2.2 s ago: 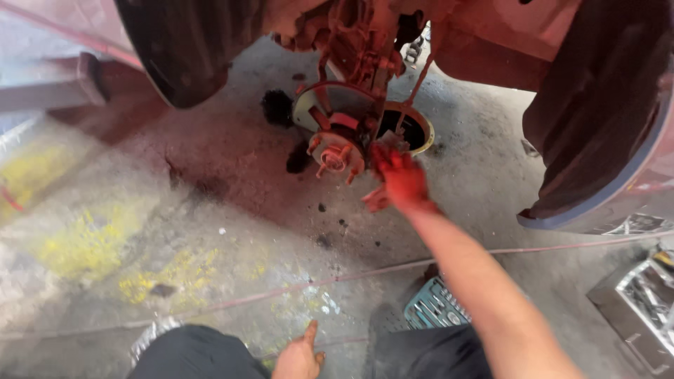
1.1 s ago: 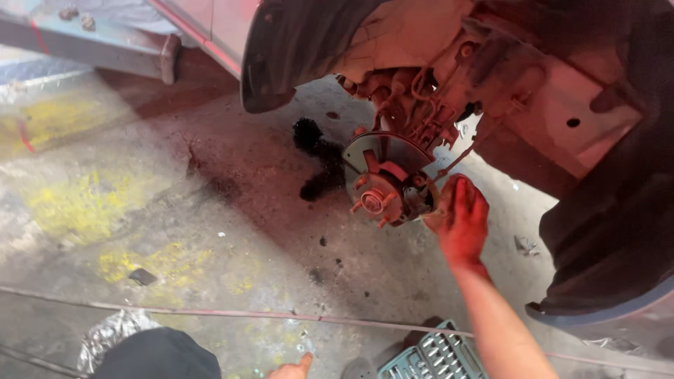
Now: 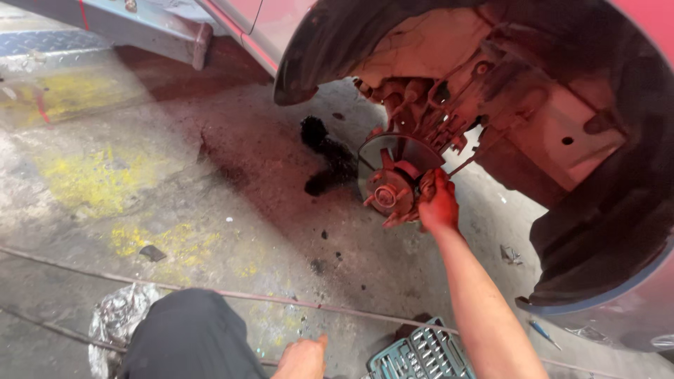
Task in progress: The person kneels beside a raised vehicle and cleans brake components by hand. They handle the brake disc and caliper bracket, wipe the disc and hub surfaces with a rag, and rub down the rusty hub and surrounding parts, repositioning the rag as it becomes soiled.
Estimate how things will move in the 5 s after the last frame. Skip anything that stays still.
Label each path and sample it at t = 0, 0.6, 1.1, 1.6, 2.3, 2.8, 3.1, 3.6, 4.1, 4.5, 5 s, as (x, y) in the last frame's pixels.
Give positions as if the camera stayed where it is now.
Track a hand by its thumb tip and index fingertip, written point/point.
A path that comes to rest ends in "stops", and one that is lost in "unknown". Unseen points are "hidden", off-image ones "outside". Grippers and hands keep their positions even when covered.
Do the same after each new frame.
dirty grey rag: (415, 202) (341, 345) (309, 296) (347, 308) (382, 270) (342, 300) (358, 280) (372, 249) (393, 249) (389, 242) (380, 247)
rusty wheel hub with dust shield: (390, 187) (387, 196) (387, 196) (387, 196) (387, 196) (387, 196) (387, 196) (387, 196) (383, 197) (379, 199) (375, 198)
left hand: (317, 365)/(319, 342) (325, 316)/(320, 313) (313, 297)/(300, 287) (342, 299)/(329, 282) (379, 260)/(383, 249) (341, 293)/(337, 281) (346, 264)/(344, 254) (377, 240)/(374, 231) (379, 227)/(378, 229) (370, 221)/(369, 217) (361, 225)/(367, 224)
right hand: (427, 191)/(441, 167) (363, 316)/(346, 315) (355, 338)/(315, 335) (369, 326)/(361, 316) (391, 315)/(385, 307) (416, 316)/(414, 310) (421, 338)/(412, 329) (413, 332)/(411, 323) (413, 338)/(410, 331) (410, 338)/(404, 332) (404, 337)/(397, 330)

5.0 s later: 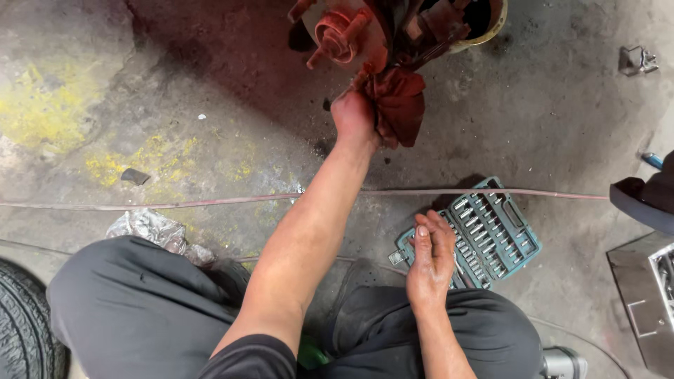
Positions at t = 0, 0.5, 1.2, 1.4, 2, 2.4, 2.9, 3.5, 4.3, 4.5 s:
dirty grey rag: (397, 103) (415, 97) (361, 157) (366, 137) (355, 102) (340, 102) (361, 93) (358, 97) (372, 104) (314, 100)
left hand: (362, 77)/(372, 72) (381, 78)/(386, 62) (380, 184)/(372, 154) (275, 198)/(258, 141) (131, 222)/(78, 168) (144, 214)/(92, 159) (142, 225)/(91, 169) (163, 222)/(118, 163) (161, 230)/(117, 170) (154, 230)/(112, 172)
right hand: (422, 231)/(417, 220) (409, 222)/(406, 213) (392, 165)/(387, 162) (381, 117)/(384, 110) (374, 87)/(382, 83) (332, 96)/(346, 97) (356, 84)/(381, 78) (341, 95)/(367, 80) (342, 94)/(359, 81) (327, 103)/(340, 91)

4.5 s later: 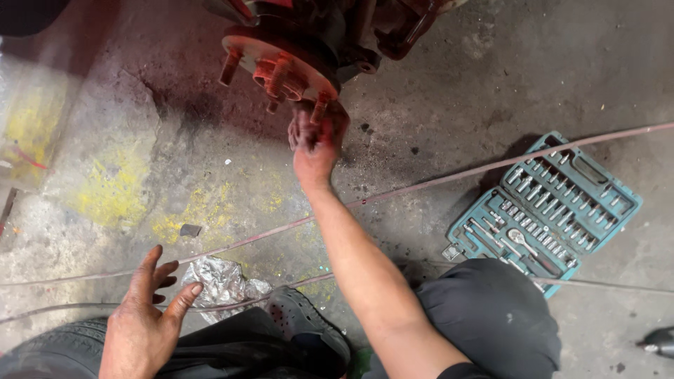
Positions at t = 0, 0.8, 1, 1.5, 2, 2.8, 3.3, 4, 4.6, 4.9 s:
dirty grey rag: (311, 121) (334, 143) (344, 106) (346, 117) (342, 97) (351, 97) (344, 101) (317, 136) (324, 215) (363, 226)
left hand: (196, 290)/(152, 248) (206, 275)/(161, 235) (201, 292)/(159, 252) (227, 271)/(193, 234) (219, 277)/(185, 243) (214, 286)/(173, 247) (219, 288)/(179, 249) (228, 277)/(192, 238) (259, 233)/(221, 207) (372, 222)/(345, 207)
right hand: (323, 119)/(334, 102) (339, 128)/(348, 114) (357, 101)/(359, 95) (353, 106)/(369, 86) (343, 80)/(357, 71) (377, 72)/(376, 63) (378, 72)/(369, 63) (334, 97)/(332, 93) (344, 163)/(322, 170) (405, 239)/(352, 241)

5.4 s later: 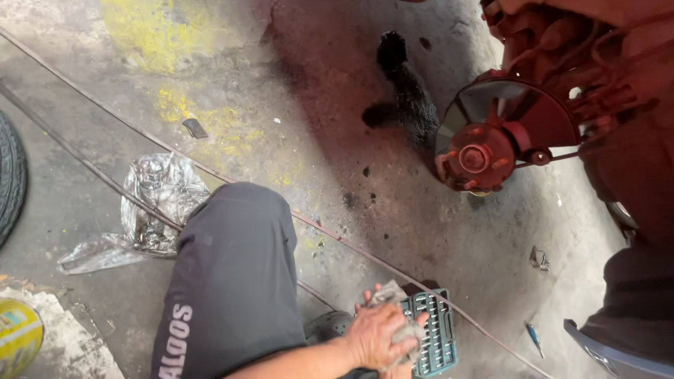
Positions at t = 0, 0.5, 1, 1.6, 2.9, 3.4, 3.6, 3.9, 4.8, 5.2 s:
dirty grey rag: (398, 316) (390, 285) (354, 276) (348, 277) (338, 249) (386, 132) (417, 112) (414, 145) (411, 191) (429, 196)
rusty wheel hub with dust shield: (479, 153) (479, 153) (479, 153) (473, 157) (481, 154) (495, 174) (504, 181) (514, 189) (498, 171) (498, 171)
left hand: (410, 339)/(399, 319) (390, 279)/(387, 269) (365, 270)/(346, 257) (358, 268)/(338, 256) (347, 229)/(336, 219) (419, 138)/(419, 120) (451, 125)/(453, 114) (460, 122)/(462, 118) (411, 165)/(417, 172) (408, 184)/(402, 185)
right hand: (424, 313)/(387, 286) (417, 296)/(389, 273) (452, 202)/(484, 186) (489, 163)/(476, 180) (538, 151)/(575, 146) (538, 122)/(570, 100) (545, 128)/(577, 109) (553, 136)/(587, 115) (418, 183)/(446, 160) (465, 189)/(453, 183)

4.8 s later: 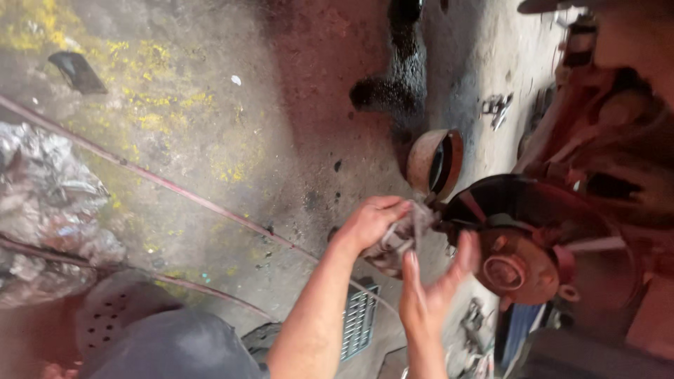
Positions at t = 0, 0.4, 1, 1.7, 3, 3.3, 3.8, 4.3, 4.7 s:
dirty grey rag: (400, 237) (414, 241) (390, 200) (408, 189) (370, 217) (356, 238) (373, 229) (381, 239) (391, 245)
left hand: (411, 208)/(411, 211) (401, 231)/(391, 223) (476, 186)/(477, 180) (492, 188)/(504, 181) (457, 200)/(459, 193) (433, 237)/(433, 234) (446, 211)/(445, 207) (445, 206)/(449, 203) (451, 202)/(453, 200)
right hand: (423, 255)/(463, 237) (453, 240)/(439, 222) (439, 225)/(424, 210) (429, 226)/(415, 215) (410, 231)/(398, 227) (392, 250)/(382, 245) (409, 245)/(398, 237) (417, 254)/(404, 244) (421, 249)/(404, 236)

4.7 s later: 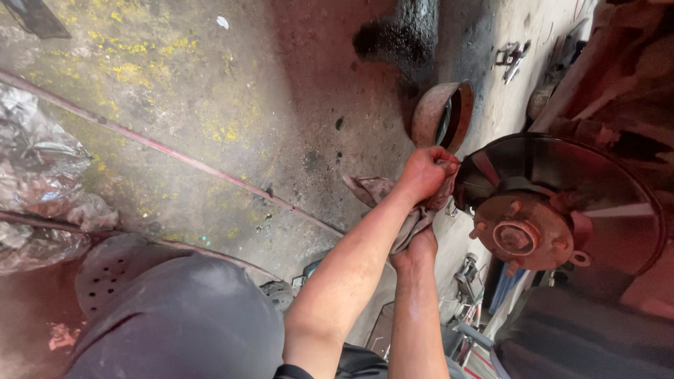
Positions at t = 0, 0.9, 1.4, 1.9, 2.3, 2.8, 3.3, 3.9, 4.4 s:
dirty grey rag: (395, 205) (371, 203) (379, 278) (395, 214) (431, 209) (457, 210) (423, 201) (439, 208) (442, 214)
rusty wheel hub with dust shield: (523, 230) (523, 230) (523, 230) (523, 230) (518, 225) (516, 182) hidden hidden hidden
left hand: (461, 160)/(463, 159) (442, 196)/(440, 199) (407, 258)/(397, 253) (415, 181)/(417, 172) (453, 172)/(453, 171) (463, 177)/(463, 175) (498, 182)/(492, 180) (509, 196)/(508, 193) (505, 202)/(502, 202)
right hand: (425, 209)/(408, 197) (402, 217)/(388, 207) (399, 270)/(387, 250) (468, 274)/(493, 264) (520, 216)/(540, 192) (542, 158)/(558, 136) (592, 108)/(602, 81) outside outside

